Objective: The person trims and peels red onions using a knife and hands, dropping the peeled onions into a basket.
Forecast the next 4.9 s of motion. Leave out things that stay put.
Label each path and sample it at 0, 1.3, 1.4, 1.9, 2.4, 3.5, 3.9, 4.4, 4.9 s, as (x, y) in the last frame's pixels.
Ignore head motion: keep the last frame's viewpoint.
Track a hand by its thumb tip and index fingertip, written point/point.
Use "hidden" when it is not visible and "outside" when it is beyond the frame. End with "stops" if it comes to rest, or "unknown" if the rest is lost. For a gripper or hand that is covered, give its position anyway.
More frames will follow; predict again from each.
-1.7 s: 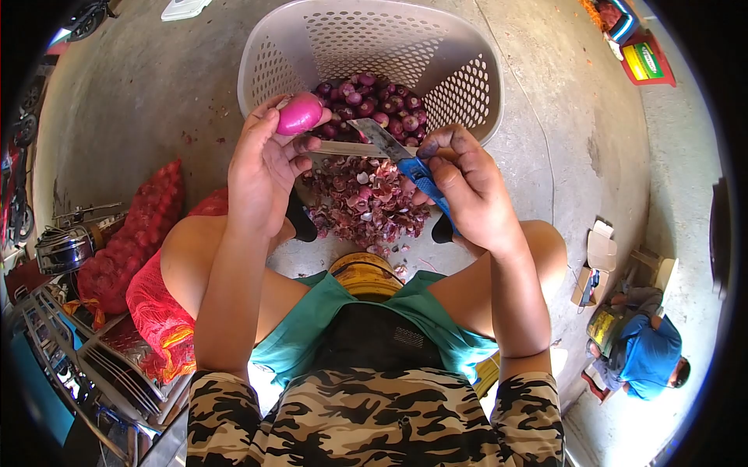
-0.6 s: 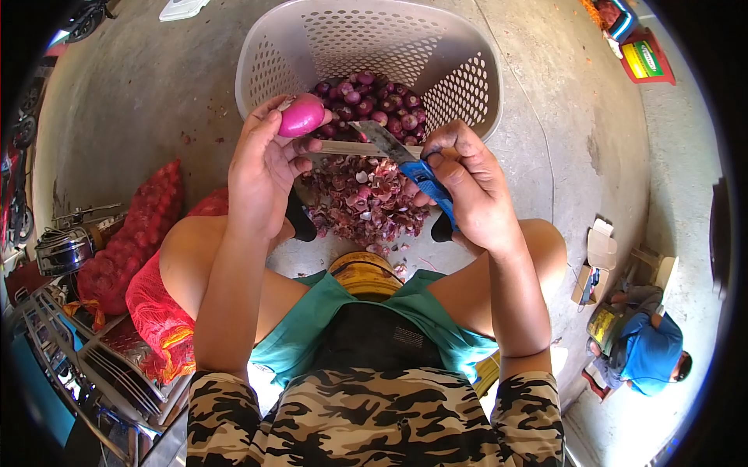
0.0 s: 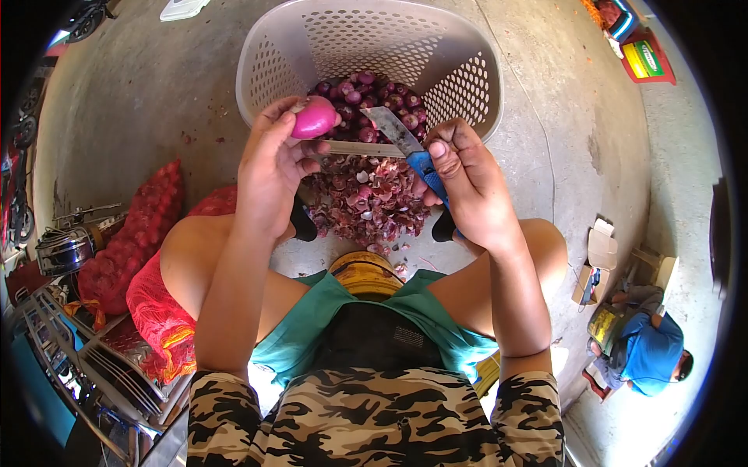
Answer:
blue-handled knife: (415, 155) (389, 146) (385, 145) (385, 148) (374, 158) (374, 167) (370, 171) (380, 168) (379, 168)
red mesh onion sack: (160, 301) (160, 301) (160, 301) (169, 297) (171, 300) (175, 298) (176, 302) (174, 298) (180, 297)
left hand: (281, 112)/(303, 100) (169, 352)/(192, 352) (214, 371)/(224, 382) (185, 321)/(167, 308) (192, 324)/(169, 311) (206, 295)/(196, 294) (206, 310)/(206, 313) (195, 295)/(188, 297) (179, 285)/(181, 293)
right hand: (432, 145)/(423, 149) (412, 175)/(414, 149) (405, 175)/(414, 158) (403, 172)/(412, 157) (396, 181)/(404, 166) (397, 189)/(403, 171) (391, 193)/(399, 173) (403, 193)/(409, 171) (399, 198)/(405, 171)

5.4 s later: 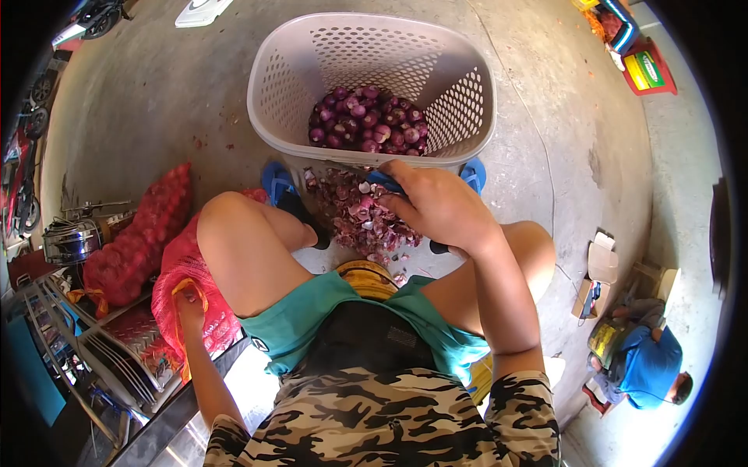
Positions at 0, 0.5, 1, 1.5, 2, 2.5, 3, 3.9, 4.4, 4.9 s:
blue-handled knife: (370, 175) (373, 178) (374, 181) (371, 182) (376, 184) (375, 187) (434, 119) (417, 130) (407, 136) (404, 137)
smooth red onion: hidden hidden hidden hidden hidden (194, 322) (359, 135) (354, 130) (365, 134) (370, 136)
red mesh onion sack: (188, 287) (190, 283) (187, 281) (190, 282) (190, 280) (162, 298) stops
left hand: (193, 290)/(186, 286) (192, 287)/(197, 287) (185, 281)/(182, 272) (208, 279)/(199, 284) (200, 283)/(196, 281) (188, 329)/(198, 304) (341, 118)/(377, 100) (322, 119)/(352, 91) (331, 128)/(361, 94) (340, 132)/(363, 100)
right hand: (389, 201)/(396, 176) (393, 203)/(394, 179) (397, 208)/(398, 178) (390, 208)/(395, 181) (391, 208)/(400, 181) (389, 209)/(394, 179) (436, 148)/(444, 140) (387, 173)/(409, 145) (373, 178)/(411, 143) (376, 176)/(414, 146)

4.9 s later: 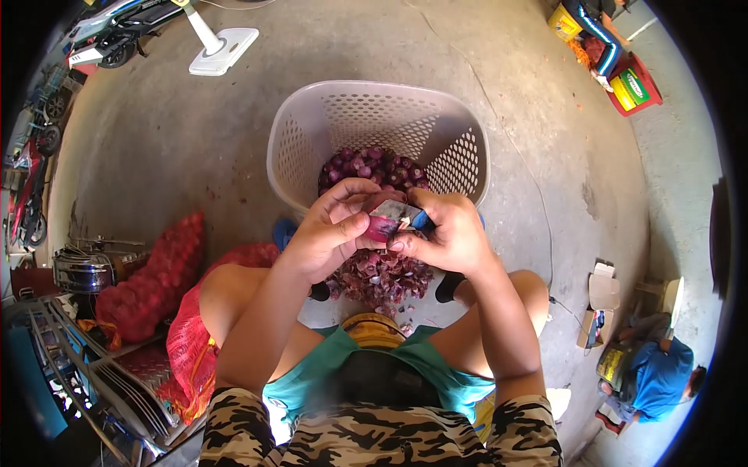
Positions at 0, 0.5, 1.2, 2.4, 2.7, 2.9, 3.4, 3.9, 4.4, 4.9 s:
blue-handled knife: (410, 216) (410, 215) (411, 214) (414, 212) (411, 212) (405, 214) (404, 208) (400, 207) (395, 209) (395, 239)
smooth red onion: (383, 217) (381, 216) (383, 218) (382, 216) (381, 215) (379, 212) (378, 205) (378, 203) (376, 204) (367, 197)
left hand: (361, 217)/(377, 185) (362, 216)/(377, 184) (365, 219)/(378, 191) (362, 222)/(374, 186) (360, 220)/(372, 185) (357, 220)/(371, 182) (365, 227)/(362, 180) (366, 223)/(361, 182) (363, 215)/(364, 181) (343, 191)/(359, 168)
right hand: (389, 250)/(418, 222) (388, 249)/(421, 223) (389, 250)/(422, 224) (390, 248)/(427, 223) (388, 245)/(422, 224) (386, 239)/(410, 223) (388, 228)/(404, 223) (390, 223)/(405, 223) (389, 225)/(406, 225) (386, 259)/(401, 239)

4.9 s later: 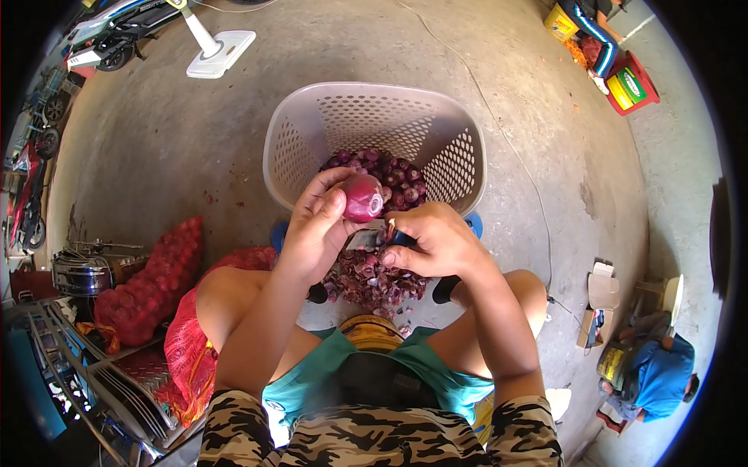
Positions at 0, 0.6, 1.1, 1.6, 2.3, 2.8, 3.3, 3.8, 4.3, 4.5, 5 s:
blue-handled knife: (389, 239) (400, 235) (418, 223) (420, 208) (414, 219) (415, 224) (402, 222) (392, 223) (385, 214) (383, 227) (398, 245)
smooth red onion: (361, 197) (351, 196) (353, 202) (377, 219) (381, 231) (381, 236) (374, 232) (369, 225) (364, 216) (361, 209) (340, 189)
left hand: (337, 192)/(353, 168) (361, 216)/(346, 170) (368, 226)/(356, 173) (385, 246)/(375, 194) (383, 254)/(384, 201) (380, 262)/(382, 207) (370, 256)/(371, 206) (369, 250)/(366, 198) (383, 250)/(355, 199) (377, 242)/(345, 192) (317, 190)/(326, 161)
right hand: (381, 260)/(395, 239) (395, 269)/(409, 238) (412, 255)/(427, 231) (404, 238)/(418, 219) (400, 249)/(419, 231) (393, 256)/(427, 232) (384, 245)/(414, 231) (380, 236)/(395, 238) (384, 222)/(389, 234) (384, 225)/(388, 238) (395, 258)/(403, 249)

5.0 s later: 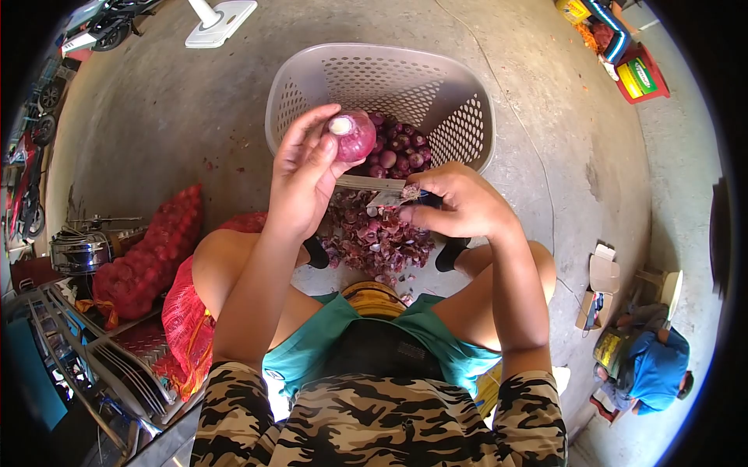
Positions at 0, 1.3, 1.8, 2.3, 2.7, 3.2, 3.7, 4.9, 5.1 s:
left hand: (325, 134)/(335, 107) (269, 120)/(282, 106) (234, 353)/(239, 359) (212, 316)/(193, 300) (214, 303)/(202, 298) (206, 316)/(199, 319) (210, 299)/(193, 291) (228, 299)/(224, 291) (229, 299)/(225, 290)
right hand: (407, 210)/(413, 204) (409, 213)/(427, 194) (407, 210)/(424, 190) stops

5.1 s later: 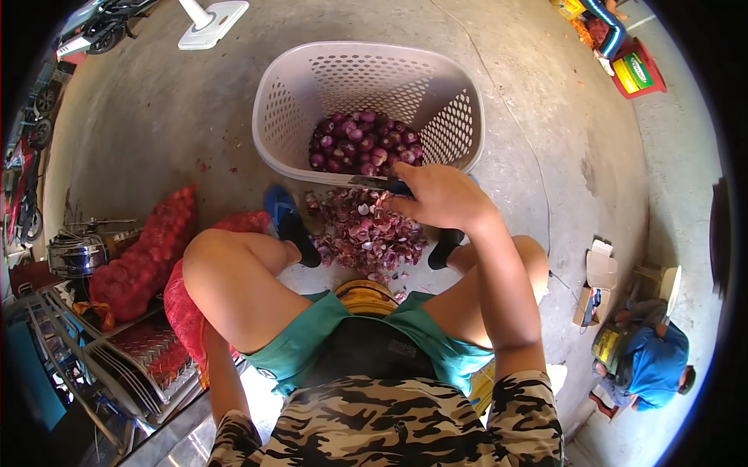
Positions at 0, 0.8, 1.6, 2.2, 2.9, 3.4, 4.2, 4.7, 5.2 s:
blue-handled knife: (390, 184) (384, 184) (395, 153) (372, 161) (358, 169) (346, 170) (333, 169) (338, 202) (380, 211)
red onion with rough skin: hidden (181, 304) (353, 163) (336, 167) (330, 169) (325, 171) (318, 165) (313, 147) (327, 153)
left hand: (221, 298)/(217, 290) (200, 315)/(187, 279) (323, 132)/(366, 126) (286, 140)/(343, 134) (277, 153)/(329, 141) (278, 160)/(321, 145) (282, 165)/(311, 143) (278, 129)/(305, 119) (346, 167)/(330, 123)
right hand: (394, 205)/(407, 181) (383, 205)/(400, 182) (364, 192)/(397, 160) (344, 190)/(374, 168) (338, 186)/(362, 186) (333, 184)/(352, 192) (334, 178)/(344, 198) (345, 203)/(361, 203) (375, 222)/(396, 218)

